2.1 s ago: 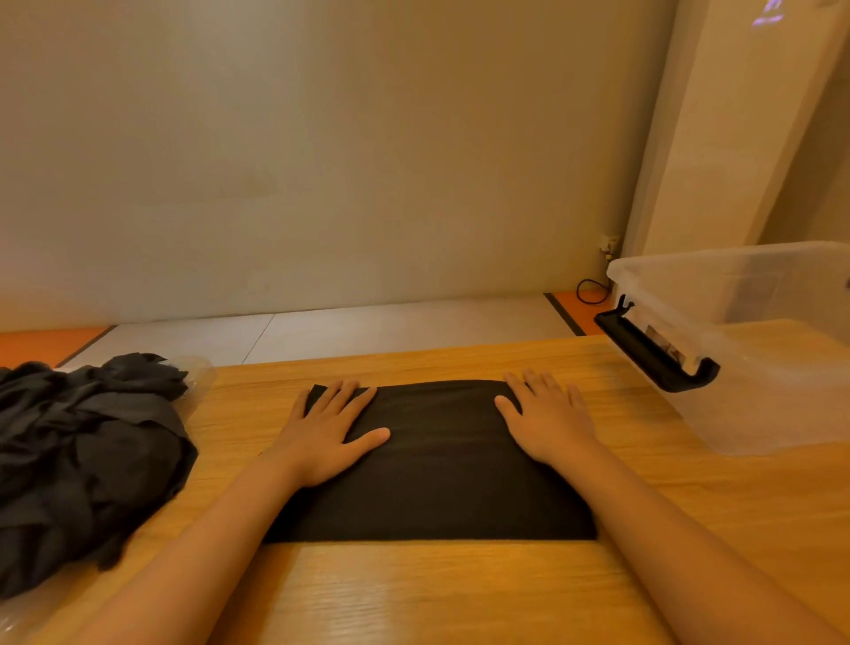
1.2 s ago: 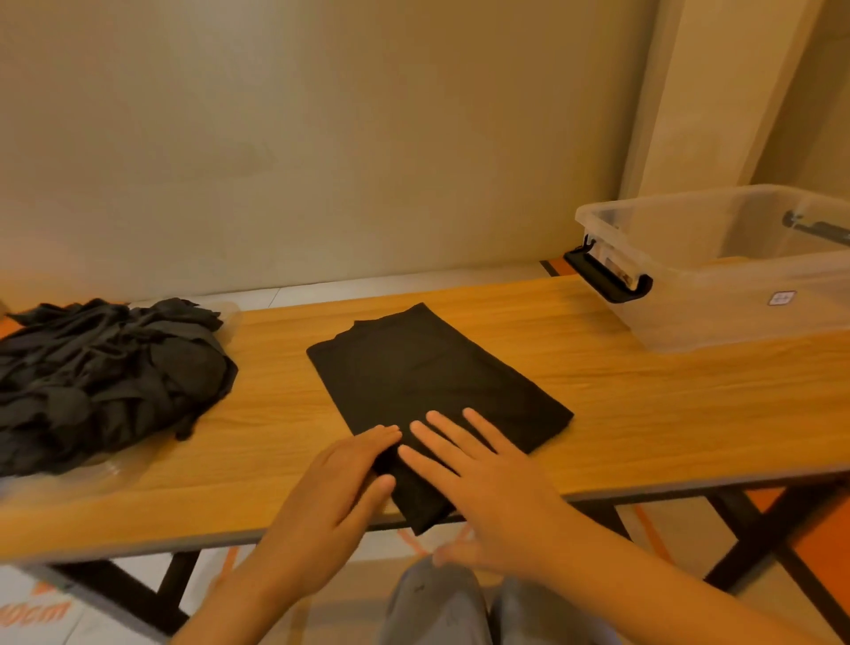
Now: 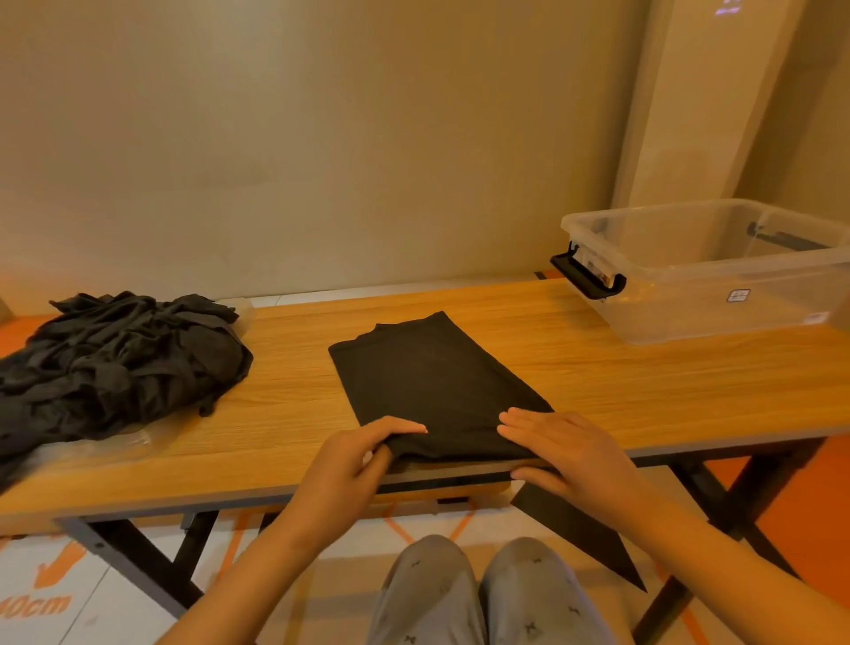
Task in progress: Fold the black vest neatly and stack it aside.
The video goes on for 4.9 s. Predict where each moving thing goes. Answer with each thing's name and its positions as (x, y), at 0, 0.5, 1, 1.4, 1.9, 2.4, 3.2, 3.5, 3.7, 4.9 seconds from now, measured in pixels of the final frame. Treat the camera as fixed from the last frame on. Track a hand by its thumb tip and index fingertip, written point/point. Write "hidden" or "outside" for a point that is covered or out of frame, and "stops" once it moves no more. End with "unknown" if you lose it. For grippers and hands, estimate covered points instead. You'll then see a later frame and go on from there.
black vest: (432, 388) (451, 378) (462, 333) (432, 233) (412, 387) (410, 375) (408, 377) (404, 380) (408, 380) (419, 399)
left hand: (389, 439)/(428, 427) (364, 353)/(392, 345) (302, 124)/(332, 106) (312, 85)/(333, 84) (343, 442)/(363, 425) (325, 377)/(352, 365) (351, 328)/(337, 311) (391, 362)/(384, 331) (386, 360)/(368, 333) (412, 396)/(404, 358)
right hand: (507, 462)/(496, 431) (547, 351)/(535, 349) (574, 37)/(599, 53) (518, 31)/(514, 61) (487, 419)/(493, 428) (476, 326)/(480, 342) (445, 309)/(450, 294) (400, 355)/(400, 331) (429, 348)/(437, 324) (427, 395)/(425, 360)

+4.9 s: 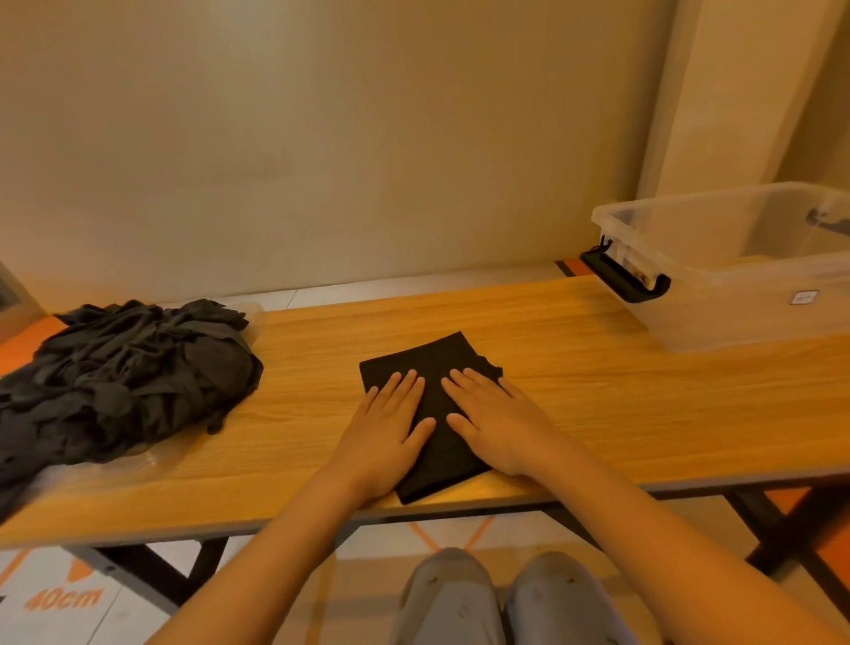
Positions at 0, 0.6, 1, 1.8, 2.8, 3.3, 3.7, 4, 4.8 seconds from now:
black vest: (438, 415) (457, 437) (461, 458) (452, 414) (454, 417) (452, 417) (456, 417) (468, 414) (488, 391)
left hand: (431, 413)/(422, 369) (400, 521)/(435, 459) (407, 536)/(434, 483) (396, 381)/(397, 380) (412, 390)/(443, 374) (445, 396)/(447, 365) (434, 401)/(441, 368) (447, 404)/(441, 385) (466, 420)/(481, 389)
right hand: (447, 411)/(444, 371) (501, 543)/(473, 446) (522, 522)/(499, 474) (491, 372)/(501, 358) (494, 385)/(472, 364) (453, 396)/(451, 369) (477, 394)/(479, 360) (487, 377)/(484, 340) (498, 405)/(488, 370)

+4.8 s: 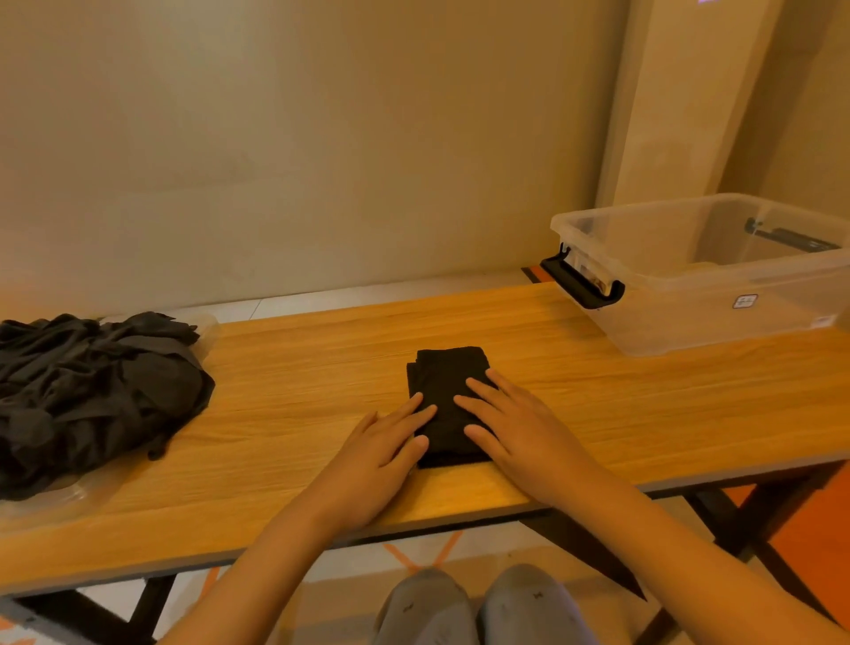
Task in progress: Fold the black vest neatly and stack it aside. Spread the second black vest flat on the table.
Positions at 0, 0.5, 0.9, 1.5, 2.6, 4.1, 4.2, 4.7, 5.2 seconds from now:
black vest: (449, 403) (517, 321) (532, 319) (554, 321) (555, 316) (549, 310) stops
black vest: hidden hidden hidden hidden hidden (46, 398) (46, 398) outside (103, 269)
left hand: (427, 435)/(442, 401) (510, 340)/(510, 318) (516, 315)/(523, 293) (526, 305)/(527, 288) (524, 307)/(524, 286) (105, 336)/(96, 295) (77, 372)/(66, 330) outside outside/(29, 144)
right hand: (458, 418)/(450, 381) (525, 337)/(510, 309) (515, 329)/(515, 311) (534, 333)/(528, 312) (526, 336)/(531, 306) (156, 379)/(165, 329) (105, 384)/(116, 329) (125, 316)/(126, 333) (277, 111)/(270, 131)

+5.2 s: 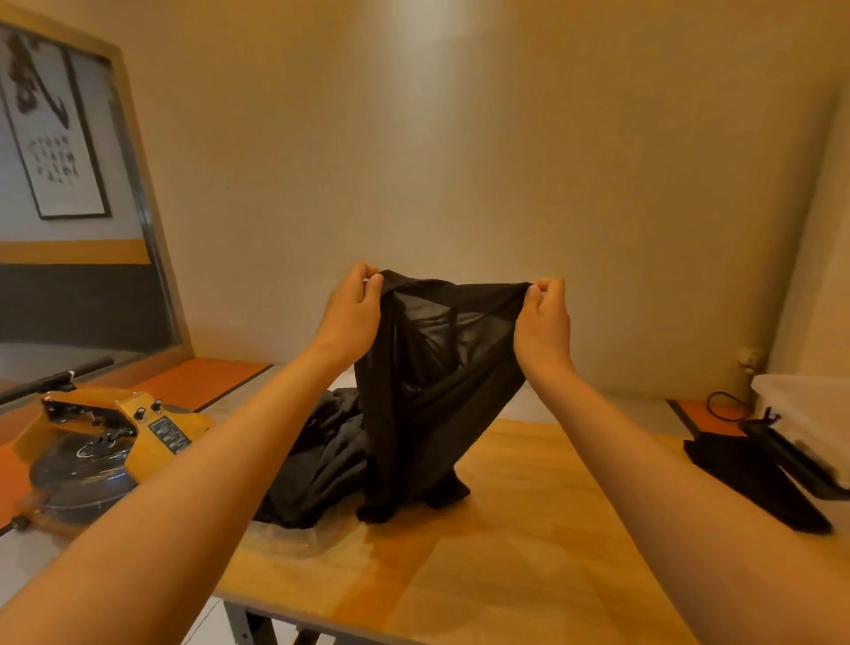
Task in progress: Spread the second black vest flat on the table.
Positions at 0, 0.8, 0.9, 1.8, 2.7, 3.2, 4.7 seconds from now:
black vest: (428, 386) (641, 469) (624, 488) (604, 569) (613, 525) (597, 569) (611, 564)
left hand: (377, 271)/(382, 289) (543, 322)/(508, 323) (518, 349)/(494, 356) (596, 511)/(589, 474) (433, 405)/(435, 409) (453, 505)/(448, 484) (401, 453)/(403, 442)
right hand: (539, 281)/(528, 292) (684, 302)/(700, 296) (670, 349)/(682, 335) (620, 578)/(641, 556) (793, 459)/(778, 462) (701, 624)/(689, 582) (798, 569)/(772, 537)

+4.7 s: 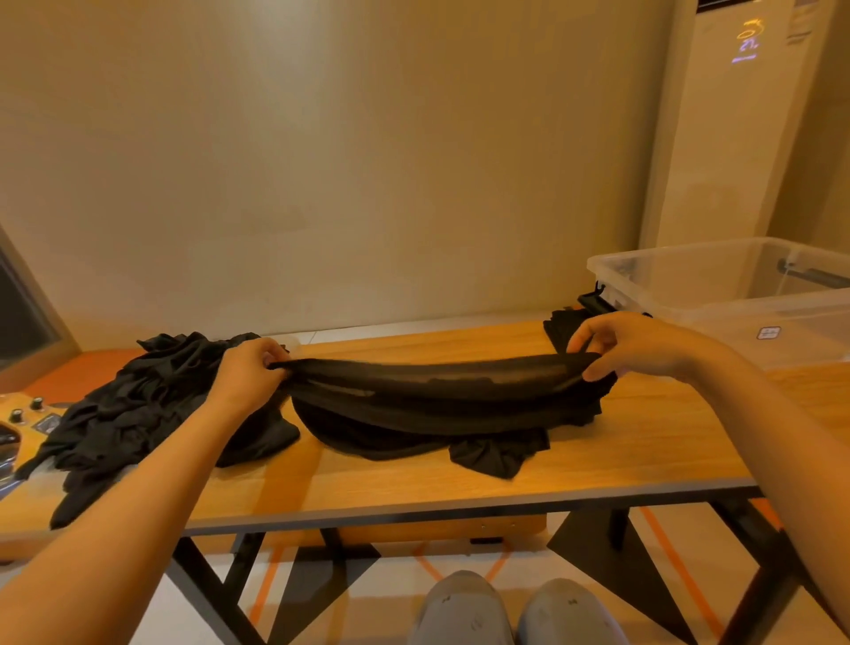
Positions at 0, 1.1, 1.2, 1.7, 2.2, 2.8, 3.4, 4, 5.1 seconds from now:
black vest: (452, 406) (450, 429) (448, 431) (451, 447) (457, 436) (446, 388) (438, 208) (424, 190) (460, 461)
left hand: (286, 370)/(287, 361) (307, 490)/(315, 466) (308, 510)/(311, 473) (251, 546)/(262, 519) (246, 461)/(261, 442) (254, 362)/(264, 356) (220, 40)/(220, 40) (206, 59)/(206, 60) (281, 451)/(288, 466)
right hand: (584, 379)/(569, 362) (580, 466)/(568, 433) (582, 482)/(574, 438) (639, 514)/(617, 477) (632, 408)/(614, 391) (603, 301)/(595, 307) outside outside/(593, 6) (615, 412)/(597, 424)

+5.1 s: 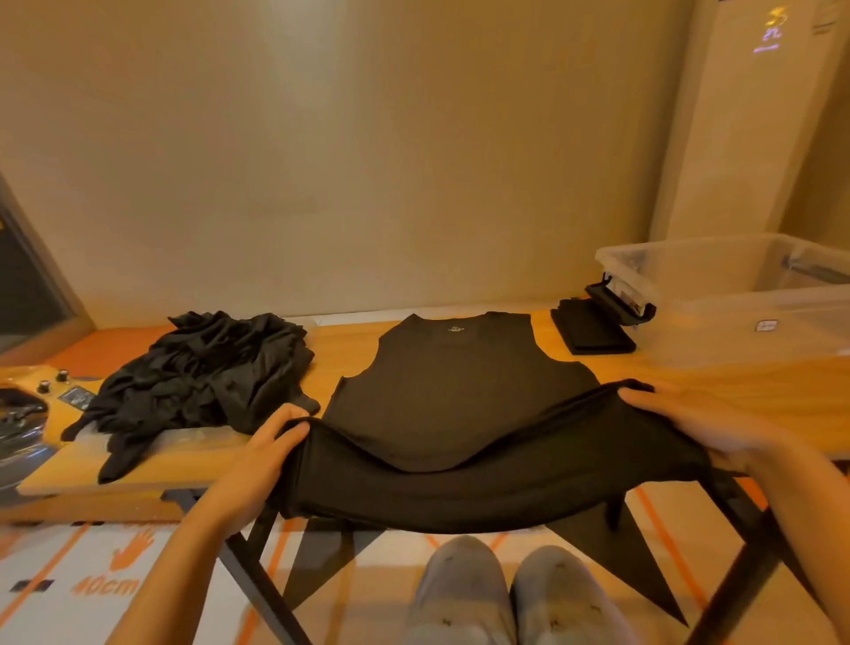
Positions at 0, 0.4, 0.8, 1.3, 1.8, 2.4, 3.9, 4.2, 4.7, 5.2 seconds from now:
black vest: (471, 432) (475, 413) (464, 376) (448, 145) (454, 237) (448, 341) (464, 387) (465, 401) (453, 369) (457, 377)
left hand: (310, 419)/(315, 432) (330, 394)/(332, 403) (329, 310)/(320, 313) (281, 72)/(278, 65) (277, 196)/(283, 186) (226, 335)/(239, 325) (337, 302)/(336, 302) (351, 323)/(348, 322) (395, 346)/(389, 321) (381, 453)/(371, 404)
right hand: (615, 392)/(598, 403) (598, 363)/(592, 371) (559, 276)/(572, 287) (605, 30)/(605, 29) (612, 155)/(605, 154) (674, 281)/(649, 280) (562, 280)/(565, 284) (560, 302)/(555, 295) (494, 328)/(492, 316) (527, 426)/(540, 383)

